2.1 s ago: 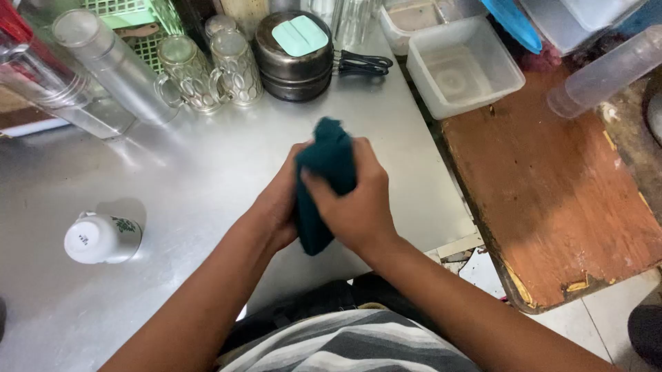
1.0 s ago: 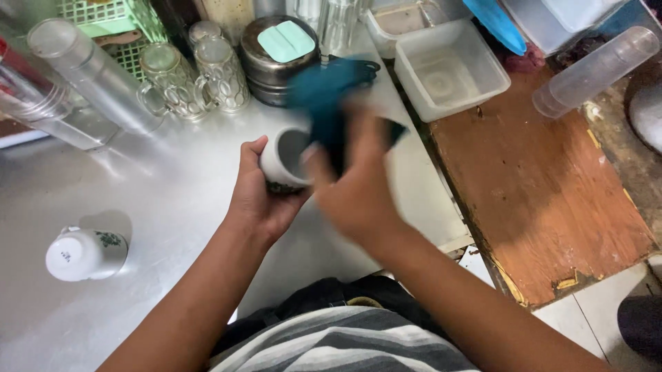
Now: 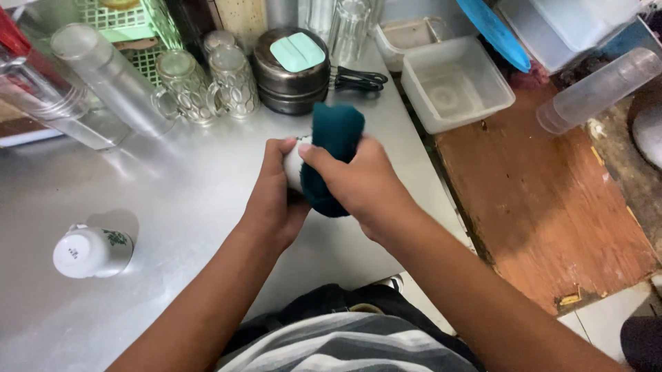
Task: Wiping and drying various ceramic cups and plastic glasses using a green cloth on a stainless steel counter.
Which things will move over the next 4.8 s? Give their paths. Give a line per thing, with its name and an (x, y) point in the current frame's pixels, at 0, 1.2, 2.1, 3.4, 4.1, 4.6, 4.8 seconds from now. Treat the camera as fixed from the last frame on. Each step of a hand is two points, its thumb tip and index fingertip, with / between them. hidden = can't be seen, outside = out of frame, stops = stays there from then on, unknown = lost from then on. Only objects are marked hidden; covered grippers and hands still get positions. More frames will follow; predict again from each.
dark green cloth: (333, 150) (332, 189) (334, 183) (332, 193) (431, 214) (486, 198) (479, 203)
white ceramic cup with green pattern: (299, 165) (311, 182) (321, 178) (316, 186) (403, 202) (440, 198) (436, 186)
left hand: (287, 138)/(312, 143) (295, 152)/(317, 159) (309, 145)/(323, 155) (303, 155)/(317, 166) (413, 189)/(409, 193) (449, 175)/(446, 186) (438, 153)/(448, 173)
right hand: (306, 155)/(311, 157) (332, 206)/(322, 179) (322, 186)/(326, 190) (335, 209)/(325, 192) (428, 203)/(417, 208) (500, 199)/(487, 205) (503, 187)/(483, 185)

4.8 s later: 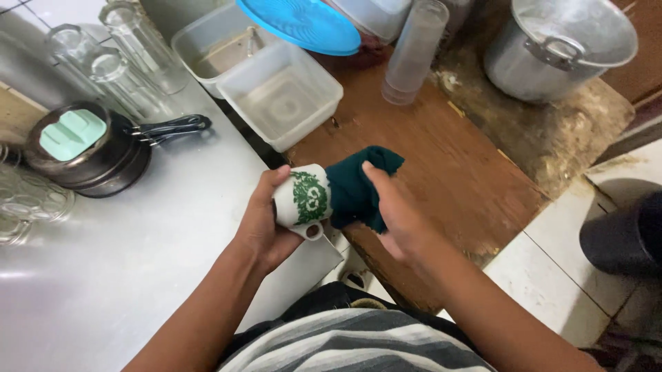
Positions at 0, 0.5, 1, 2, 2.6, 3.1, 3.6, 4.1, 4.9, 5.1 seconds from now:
dark green cloth: (360, 188) (343, 159) (341, 182) (341, 197) (354, 196) (359, 196) (311, 214) (225, 250) (99, 352) (101, 356)
white ceramic cup with green pattern: (303, 196) (295, 197) (298, 202) (302, 194) (309, 187) (318, 196) (232, 203) (100, 305) outside outside
left hand: (285, 166)/(315, 174) (282, 166)/(301, 180) (283, 173)/(299, 183) (273, 178)/(290, 187) (309, 172)/(323, 187) (309, 181)/(321, 191) (194, 187)/(237, 182) (105, 278)/(165, 267) outside outside
right hand: (370, 166)/(360, 166) (323, 171)/(336, 164) (325, 193)/(336, 162) (331, 171)/(325, 176) (337, 171)/(329, 180) (341, 180)/(335, 182) (300, 209)/(300, 199) (206, 244)/(211, 243) (64, 361)/(92, 345) (65, 366)/(95, 347)

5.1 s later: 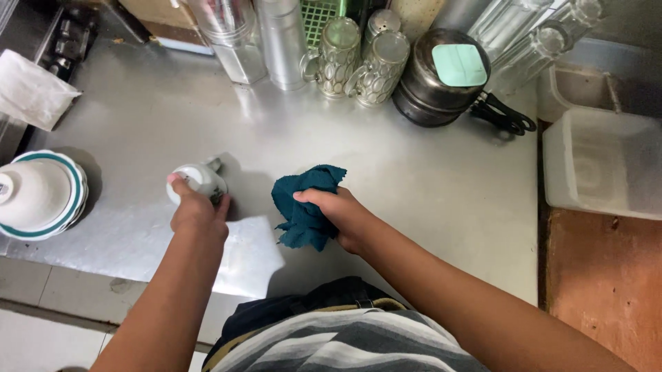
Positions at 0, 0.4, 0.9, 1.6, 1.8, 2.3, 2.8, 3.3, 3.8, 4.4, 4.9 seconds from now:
dark green cloth: (307, 205) (338, 211) (448, 242) (656, 336) outside outside outside outside outside outside outside
white ceramic cup with green pattern: (197, 185) (202, 185) (237, 188) hidden hidden hidden hidden hidden hidden hidden hidden
translucent plastic glass: outside outside outside outside outside outside outside outside (640, 240) (651, 241) (650, 159)
stack of clear plastic glasses: outside outside outside outside outside outside outside outside outside outside (625, 295)
left hand: (169, 173)/(193, 197) (171, 173)/(194, 176) (463, 214)/(450, 227) outside/(643, 321) outside/(633, 299) outside outside outside outside outside/(654, 188) outside
right hand: (299, 193)/(299, 191) (338, 194)/(335, 194) (465, 236)/(443, 229) outside/(653, 322) outside outside outside outside outside outside outside/(633, 351)

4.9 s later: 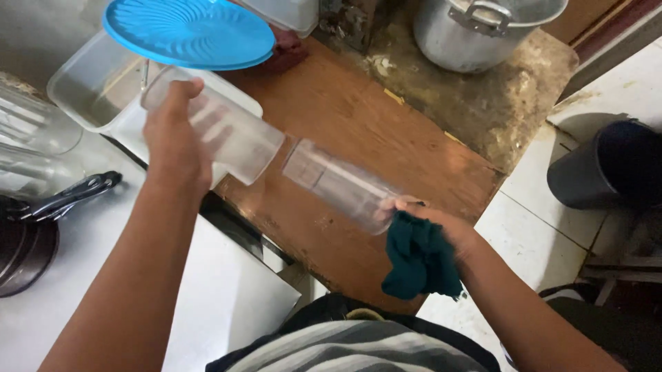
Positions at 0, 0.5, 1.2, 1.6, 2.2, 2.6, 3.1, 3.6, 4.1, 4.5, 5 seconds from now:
dark green cloth: (419, 255) (417, 236) (417, 214) (378, 196) (378, 203) (348, 171) (295, 225) (264, 255) (211, 307) (221, 300) (221, 302)
translucent plastic glass: (214, 124) (263, 225) (286, 217) (294, 177) (300, 183) (310, 221) (295, 252) (255, 281) (225, 303) (224, 306) (227, 308)
stack of clear plastic glasses: (341, 186) (357, 152) (339, 149) (352, 89) (356, 102) stops
left hand: (191, 87)/(192, 83) (307, 193)/(289, 178) (341, 161)/(329, 135) (374, 106)/(330, 58) (350, 114)/(287, 91) (282, 165)/(293, 168) (230, 206)/(273, 198) (188, 236)/(228, 245) (147, 282)/(223, 253) (187, 314)/(208, 260) (192, 311)/(190, 260)
right hand: (401, 206)/(382, 210) (413, 184)/(398, 188) (398, 166)/(386, 178) (384, 148)/(367, 167) (402, 150)/(361, 177) (353, 169)/(349, 145) (273, 209)/(281, 211) (234, 229)/(259, 199) (179, 320)/(200, 241) (212, 296)/(183, 238) (264, 218)/(195, 278)

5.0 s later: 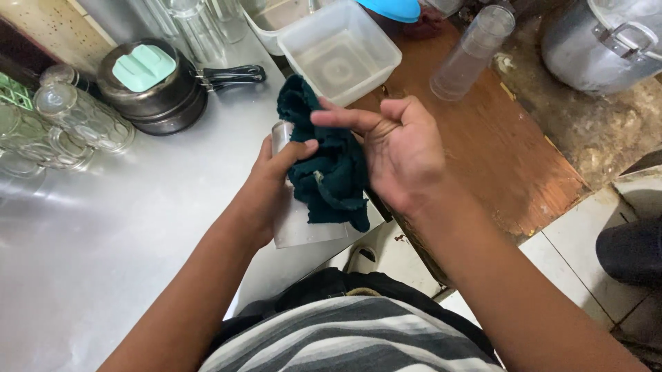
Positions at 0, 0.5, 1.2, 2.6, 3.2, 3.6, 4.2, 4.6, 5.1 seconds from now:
dark green cloth: (325, 157) (351, 136) (336, 151) (338, 153) (347, 130) (353, 148) (373, 117) (333, 175) (331, 154)
translucent plastic glass: (306, 186) (332, 179) (312, 177) (308, 152) (321, 158) (305, 187) (260, 103) (312, 120) (308, 111)
left hand: (311, 145)/(301, 126) (308, 120)/(341, 143) (302, 127)/(310, 153) (303, 114)/(329, 137) (302, 109)/(342, 129) (346, 185)/(341, 161) (220, 66)/(251, 74) (285, 72)/(321, 87) (265, 89)/(313, 89)
right hand: (389, 95)/(321, 121) (344, 110)/(339, 110) (325, 130)/(327, 128) (325, 147)/(332, 110) (346, 117)/(348, 98) (348, 121)/(334, 113) (372, 106)/(386, 83) (327, 156)/(322, 101) (368, 196)/(321, 123)

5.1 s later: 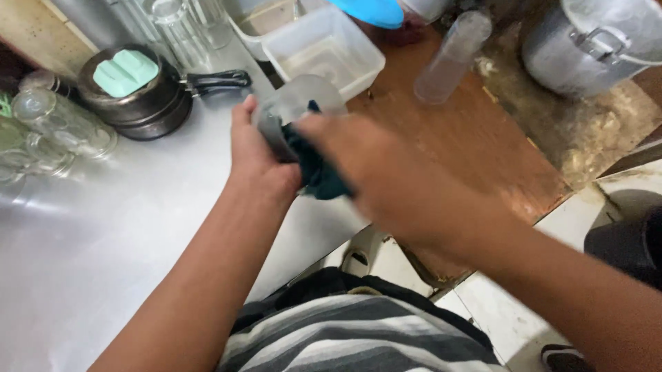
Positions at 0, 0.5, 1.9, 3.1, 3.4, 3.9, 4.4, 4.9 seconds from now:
dark green cloth: (313, 160) (320, 133) (338, 131) (344, 141) (329, 176) (360, 147) (351, 104) (381, 110)
translucent plastic glass: (297, 118) (307, 104) (327, 117) (316, 124) (322, 150) (283, 119) (307, 112) (283, 131)
left hand: (253, 97)/(301, 97) (284, 68)/(319, 76) (300, 69)/(335, 79) (300, 91)/(321, 103) (322, 112)/(330, 125) (278, 89)/(303, 96) (281, 95)/(319, 98) (258, 107)/(289, 123)
right hand: (351, 201)/(301, 131) (327, 168)/(304, 119) (373, 111)/(337, 104) (370, 122)/(338, 115) (327, 175)/(327, 135) (401, 144)/(358, 129) (320, 164)/(361, 78) (378, 113)/(359, 104)

